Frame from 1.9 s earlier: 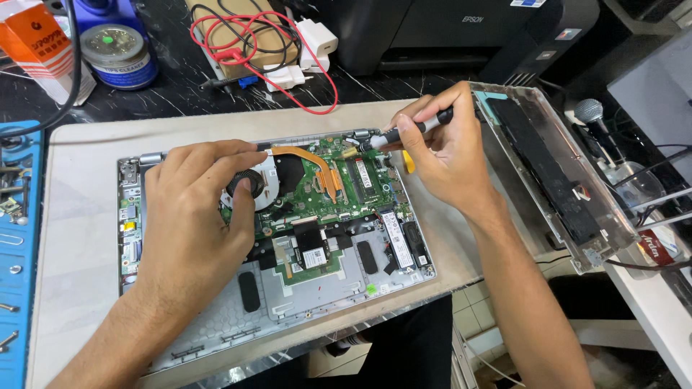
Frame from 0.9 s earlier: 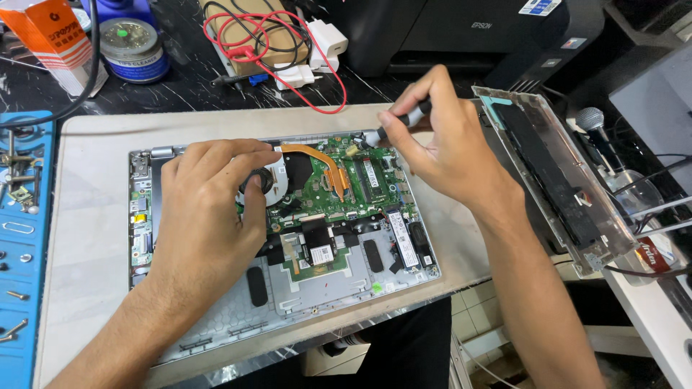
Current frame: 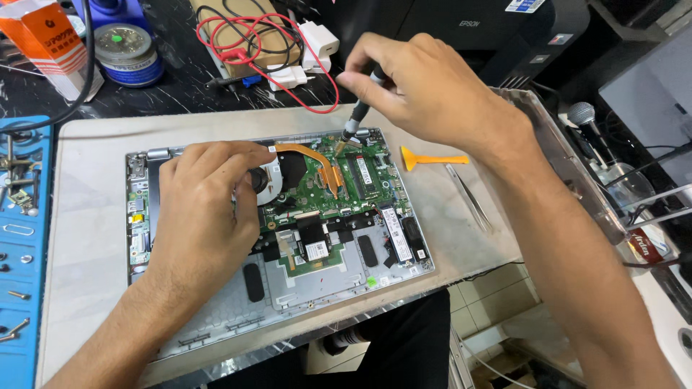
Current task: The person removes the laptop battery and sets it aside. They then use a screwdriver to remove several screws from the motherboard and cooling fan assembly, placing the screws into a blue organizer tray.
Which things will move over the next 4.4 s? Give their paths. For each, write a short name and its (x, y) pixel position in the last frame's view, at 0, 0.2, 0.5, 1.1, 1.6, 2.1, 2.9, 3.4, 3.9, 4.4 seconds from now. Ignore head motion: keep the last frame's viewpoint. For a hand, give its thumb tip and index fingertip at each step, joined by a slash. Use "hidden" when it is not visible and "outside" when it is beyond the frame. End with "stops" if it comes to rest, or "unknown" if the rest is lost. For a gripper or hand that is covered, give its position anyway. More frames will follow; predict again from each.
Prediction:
grey and black precision screwdriver: (360, 110) (360, 108) (362, 110) (360, 112) (356, 109) (359, 107) (362, 106) (361, 108) (368, 111) (402, 115)
small round metal screw: hidden hidden hidden hidden (305, 238) (287, 206) (281, 197) (273, 186) (271, 183) (285, 198)
left hand: (236, 189)/(271, 161) (227, 194)/(267, 160) (230, 188)/(264, 160) (266, 255)/(268, 246) (309, 235)/(321, 236) (291, 207)/(300, 199) (288, 202)/(299, 185) (279, 192)/(284, 178) (282, 193)/(281, 178) (294, 199)/(301, 189)
right hand: (346, 80)/(355, 80) (351, 102)/(359, 87) (339, 91)/(362, 90) (341, 91)/(355, 83) (371, 92)/(347, 72) (370, 100)/(353, 80) (387, 115)/(360, 79) (382, 111)/(360, 85) (369, 103)/(364, 87) (415, 100)/(427, 91)

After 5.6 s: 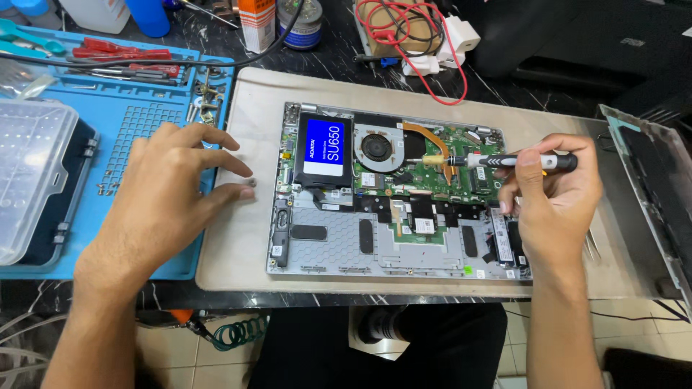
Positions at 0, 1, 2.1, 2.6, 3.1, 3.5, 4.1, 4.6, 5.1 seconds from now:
grey and black precision screwdriver: (506, 160) (550, 207) (569, 207) (548, 189) (481, 126) (481, 131) (454, 127) (437, 127) (439, 125)
left hand: (250, 193)/(248, 181) (516, 189)/(519, 197) (469, 169)/(470, 161) (345, 132)/(364, 116) (337, 130)/(364, 108) (324, 128)/(359, 105) (319, 132)/(353, 106) stops
right hand: (525, 148)/(542, 153) (601, 197)/(592, 221) (611, 208)/(614, 237) (559, 193)/(580, 202) (493, 103)/(513, 103) (496, 108)/(516, 107) (435, 120)/(469, 117) (437, 116)/(432, 102) (429, 101)/(441, 95)

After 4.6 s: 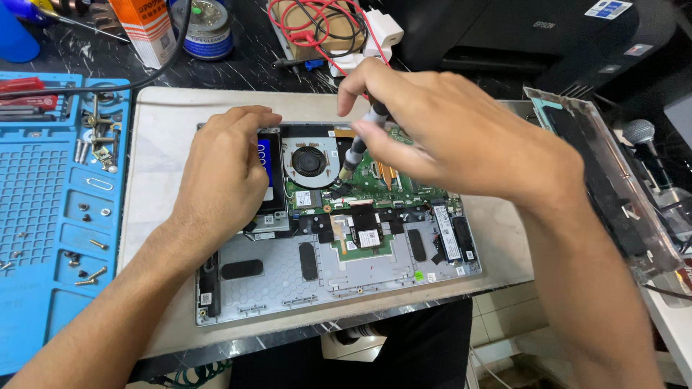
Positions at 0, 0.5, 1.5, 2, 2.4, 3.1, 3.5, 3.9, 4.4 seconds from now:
grey and black precision screwdriver: (362, 140) (364, 138) (364, 139) (367, 134) (370, 140) (377, 147) (403, 145) (430, 153) (417, 159)
left hand: (243, 154)/(278, 120) (244, 155)/(280, 122) (247, 152)/(280, 122) (246, 151)/(280, 122) (247, 152)/(282, 122) (248, 150)/(281, 123) (269, 144)/(285, 122) (337, 173)/(335, 152) (332, 165)/(328, 160)
right hand: (359, 129)/(353, 113) (348, 114)/(362, 105) (341, 131)/(364, 108) (391, 149)/(365, 106) (369, 121)/(368, 107) (400, 152)/(380, 123) (409, 145)/(424, 126) (456, 145)/(470, 147) (445, 152)/(453, 157)

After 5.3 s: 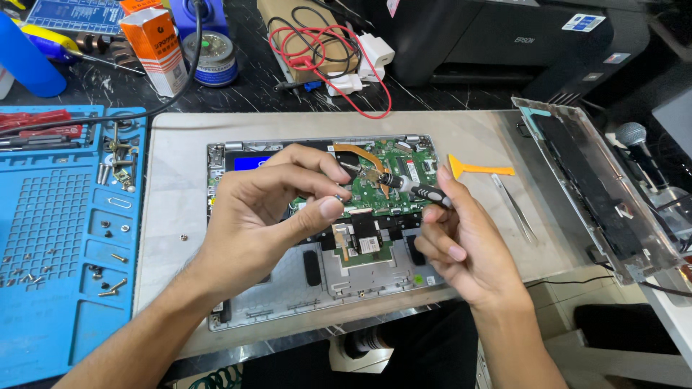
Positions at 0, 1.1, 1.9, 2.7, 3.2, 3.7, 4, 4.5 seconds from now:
grey and black precision screwdriver: (409, 186) (392, 193) (394, 201) (403, 203) (404, 204) (407, 203) (399, 205) (305, 203)
left hand: (339, 203)/(346, 195) (341, 189)/(337, 183) (334, 187)/(325, 189) (338, 185)/(327, 182) (342, 190)/(327, 185) (342, 193)/(337, 189) (333, 182)/(330, 183) (198, 208)/(201, 209)
right hand: (442, 168)/(441, 196) (425, 177)/(421, 218) (426, 190)/(432, 211) (428, 201)/(444, 214) (428, 198)/(441, 210) (426, 208)/(442, 207) (413, 209)/(427, 211) (318, 203)/(337, 200)

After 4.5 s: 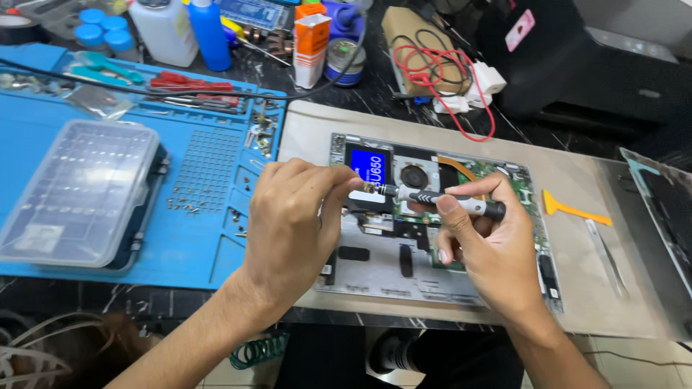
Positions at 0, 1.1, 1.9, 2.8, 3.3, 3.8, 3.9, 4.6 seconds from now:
grey and black precision screwdriver: (426, 198) (215, 184) (246, 192) (248, 193) (246, 161) (243, 161) (246, 160) (254, 158)
clear-lidded plastic bit case: (84, 194) (33, 164) outside stops
left hand: (354, 179)/(353, 181) (62, 196)/outside (140, 167)/(139, 160) (156, 161)/(157, 167) (183, 142)/(182, 144) (184, 145)/(187, 145) (173, 142)/(183, 144) (171, 141)/(168, 134)
right hand: (441, 200)/(456, 201) (241, 195)/(249, 201) (262, 203)/(277, 198) (257, 207)/(276, 201) (258, 170)/(274, 163) (252, 169)/(271, 164) (255, 168)/(275, 165) (263, 165)/(281, 160)

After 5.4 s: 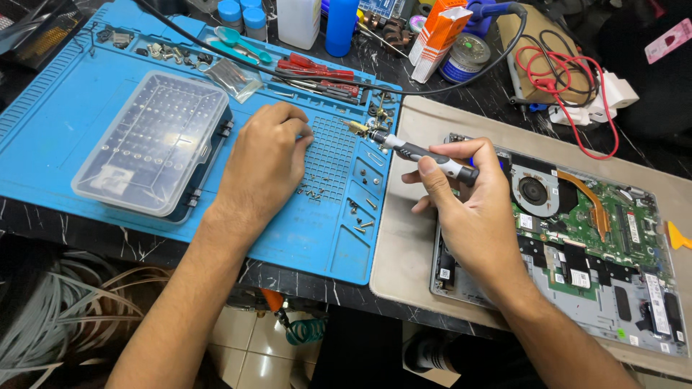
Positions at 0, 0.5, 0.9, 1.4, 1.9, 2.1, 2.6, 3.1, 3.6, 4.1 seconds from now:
grey and black precision screwdriver: (412, 151) (408, 153) (411, 151) (415, 148) (406, 153) (407, 153) (409, 154) (401, 162) (395, 161) (426, 146)
left hand: (306, 138)/(307, 137) (307, 137)/(309, 134) (332, 123)/(346, 111) (328, 125)/(339, 118) (351, 135)/(352, 130) (348, 135)/(350, 134) (362, 148)/(356, 133) (342, 148)/(354, 150) (342, 138)/(346, 141) (320, 127)/(327, 125)
right hand: (424, 161)/(436, 156) (419, 164)/(432, 158) (422, 160)/(433, 155) (427, 157)/(436, 153) (420, 159)/(427, 155) (419, 158)/(428, 156) (421, 158)/(429, 155) (405, 169)/(417, 163) (400, 174)/(411, 164) (432, 159)/(447, 149)

